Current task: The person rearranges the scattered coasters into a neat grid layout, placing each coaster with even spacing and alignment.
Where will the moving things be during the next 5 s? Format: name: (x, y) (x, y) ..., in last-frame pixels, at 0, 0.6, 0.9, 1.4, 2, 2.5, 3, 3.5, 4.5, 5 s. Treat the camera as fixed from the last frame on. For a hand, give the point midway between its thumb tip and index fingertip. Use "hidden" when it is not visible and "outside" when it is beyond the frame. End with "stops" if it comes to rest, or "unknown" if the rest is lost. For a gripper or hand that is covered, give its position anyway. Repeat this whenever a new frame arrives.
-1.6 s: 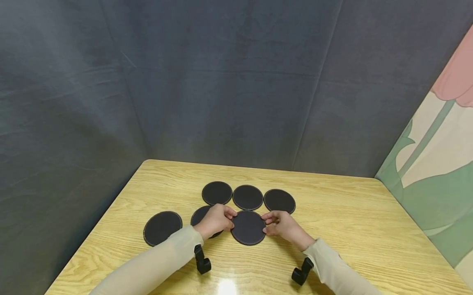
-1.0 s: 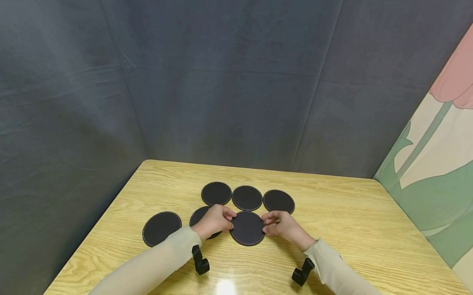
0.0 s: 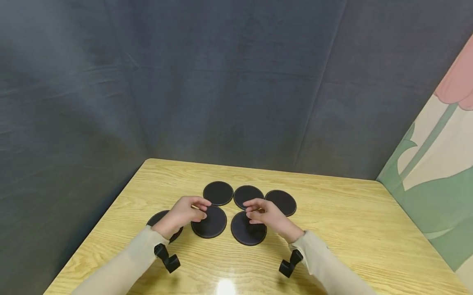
left hand: (213, 210) (185, 206) (169, 208) (155, 216) (152, 222) (153, 224) (154, 224) (156, 224) (156, 223) (158, 220)
right hand: (251, 210) (222, 203) (201, 205) (188, 208) (185, 211) (183, 214) (181, 216) (181, 216) (183, 213) (186, 210)

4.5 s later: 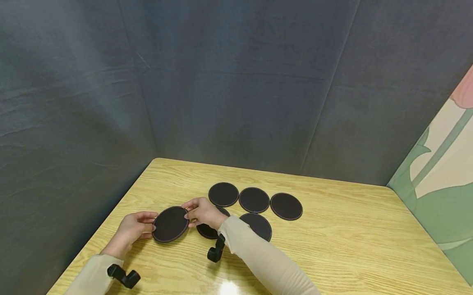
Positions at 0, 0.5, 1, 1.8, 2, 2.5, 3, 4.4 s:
round black coaster: (171, 225) (173, 222) (183, 217) (211, 215) (218, 216) (234, 217) (251, 223) (285, 233)
left hand: (161, 221) (163, 219) (174, 212) (201, 208) (208, 208) (225, 209) (241, 214) (276, 224)
right hand: (187, 212) (190, 210) (201, 205) (231, 204) (237, 204) (255, 208) (271, 214) (303, 224)

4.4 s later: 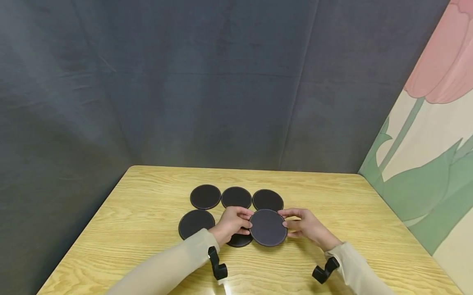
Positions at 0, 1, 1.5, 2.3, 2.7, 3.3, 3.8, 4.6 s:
left hand: (259, 220) (267, 222) (268, 224) stops
right hand: (285, 218) (291, 221) (292, 223) (291, 225) stops

